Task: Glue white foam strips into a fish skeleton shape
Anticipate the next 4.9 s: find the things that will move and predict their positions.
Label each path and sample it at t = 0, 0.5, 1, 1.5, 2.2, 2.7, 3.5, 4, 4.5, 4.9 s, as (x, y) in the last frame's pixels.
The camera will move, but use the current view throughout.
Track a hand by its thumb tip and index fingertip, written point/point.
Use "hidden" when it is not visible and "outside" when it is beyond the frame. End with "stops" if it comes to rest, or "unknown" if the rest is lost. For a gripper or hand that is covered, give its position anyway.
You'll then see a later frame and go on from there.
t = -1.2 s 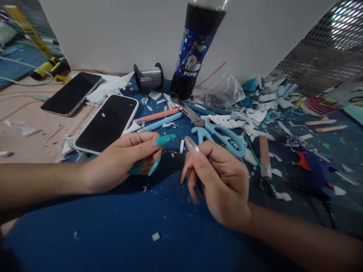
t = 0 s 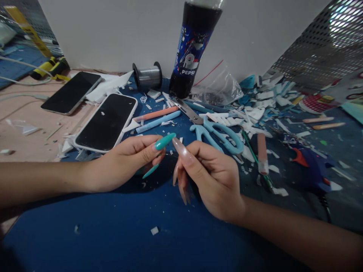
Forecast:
thin silver wire: (169, 149) (166, 150) (163, 151) (162, 152) (172, 147) (168, 144) (168, 144) (166, 144) (165, 150) (164, 152)
left hand: (169, 143)/(155, 164) (168, 139)/(150, 161) (168, 136)/(153, 160) (170, 136)/(154, 162) (166, 134)/(153, 159) (164, 137)/(155, 154) (165, 135)/(155, 155) (166, 134)/(156, 154) (161, 139)/(152, 156) (168, 154)/(157, 160)
right hand: (181, 149)/(183, 175) (172, 149)/(177, 172) (169, 145)/(176, 166) (167, 146)/(173, 166) (189, 130)/(186, 154) (177, 139)/(177, 157) (176, 139)/(177, 157) (173, 144)/(175, 159) (168, 147)/(176, 164) (171, 147)/(174, 165)

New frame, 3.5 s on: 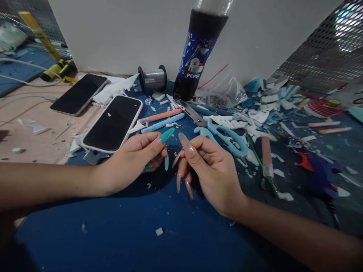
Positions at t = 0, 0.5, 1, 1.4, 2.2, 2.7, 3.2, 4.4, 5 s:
thin silver wire: (174, 147) (172, 147) (171, 153) (170, 154) (168, 156) (171, 151) (177, 150) hidden hidden
left hand: (171, 138)/(161, 157) (171, 136)/(161, 156) (168, 142)/(158, 158) (175, 156)/(163, 162) (160, 143)/(154, 159) (155, 135)/(148, 150) (164, 139)/(154, 155) (162, 139)/(156, 147) (154, 116)/(147, 124)
right hand: (182, 142)/(183, 159) (180, 146)/(180, 161) (174, 149)/(182, 167) (177, 150)/(180, 167) (174, 149)/(177, 170) (183, 145)/(188, 170) (206, 132)/(185, 147) (198, 132)/(200, 158) (197, 133)/(197, 158)

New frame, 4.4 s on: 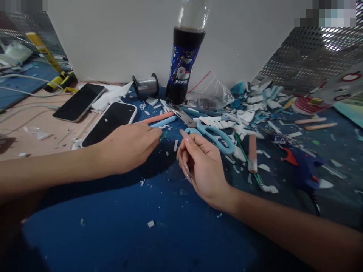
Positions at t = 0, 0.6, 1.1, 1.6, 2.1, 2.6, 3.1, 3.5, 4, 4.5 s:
left hand: (154, 140)/(149, 148) (146, 120)/(140, 126) (147, 120)/(143, 125) (166, 146)/(157, 147) (159, 147)/(158, 152) (167, 139)/(157, 157) (165, 137)/(157, 153) (164, 138)/(155, 154) (166, 139)/(157, 152) (168, 138)/(157, 154)
right hand: (183, 131)/(185, 154) (182, 132)/(183, 154) (181, 133)/(182, 155) (181, 133)/(183, 155) (181, 133)/(183, 156) (187, 132)/(188, 154) (182, 136)/(181, 158) (178, 138)/(180, 160) stops

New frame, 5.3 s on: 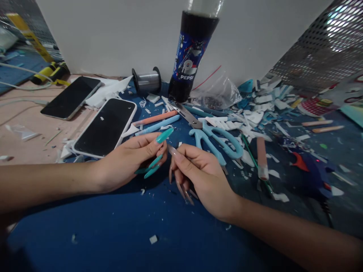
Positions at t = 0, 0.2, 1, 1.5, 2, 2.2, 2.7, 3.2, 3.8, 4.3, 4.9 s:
right hand: (170, 149)/(181, 174) (170, 149)/(176, 172) (185, 138)/(185, 164) (180, 140)/(183, 166) (180, 140)/(182, 166) (180, 140)/(183, 166) (179, 140)/(182, 165) (173, 145)/(176, 170) (170, 147)/(175, 171) (172, 146)/(176, 170) (183, 136)/(184, 159)

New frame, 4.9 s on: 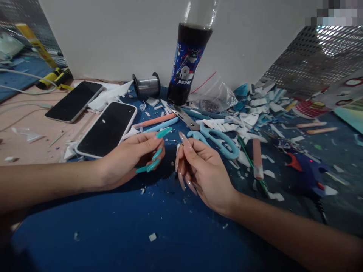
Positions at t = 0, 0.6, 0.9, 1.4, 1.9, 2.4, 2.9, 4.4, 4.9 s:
thin silver wire: (172, 147) (171, 148) (171, 149) (171, 150) (172, 150) (167, 150) (164, 151) hidden hidden
left hand: (165, 135)/(156, 156) (167, 137)/(156, 159) (172, 141)/(158, 161) (174, 144)/(156, 162) (174, 144)/(156, 165) (170, 140)/(155, 158) (166, 139)/(153, 158) (172, 143)/(150, 167) (131, 175)/(128, 180)
right hand: (181, 137)/(181, 159) (179, 143)/(179, 167) (179, 144)/(179, 167) (181, 143)/(181, 167) (179, 145)/(179, 167) (174, 150)/(175, 173) (171, 152)/(173, 175) (187, 144)/(182, 172) (185, 140)/(185, 168)

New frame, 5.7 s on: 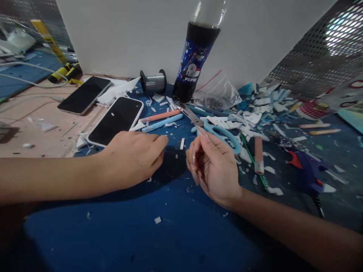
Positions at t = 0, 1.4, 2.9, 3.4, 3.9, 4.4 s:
left hand: (159, 150)/(153, 154) (176, 139)/(167, 156) (141, 164)/(148, 168) (163, 158)/(158, 167) (176, 144)/(167, 158) (172, 141)/(163, 157)
right hand: (200, 131)/(197, 154) (201, 138)/(190, 159) (200, 135)/(191, 155) (204, 134)/(194, 154) (203, 137)/(193, 156) (198, 139)/(188, 159)

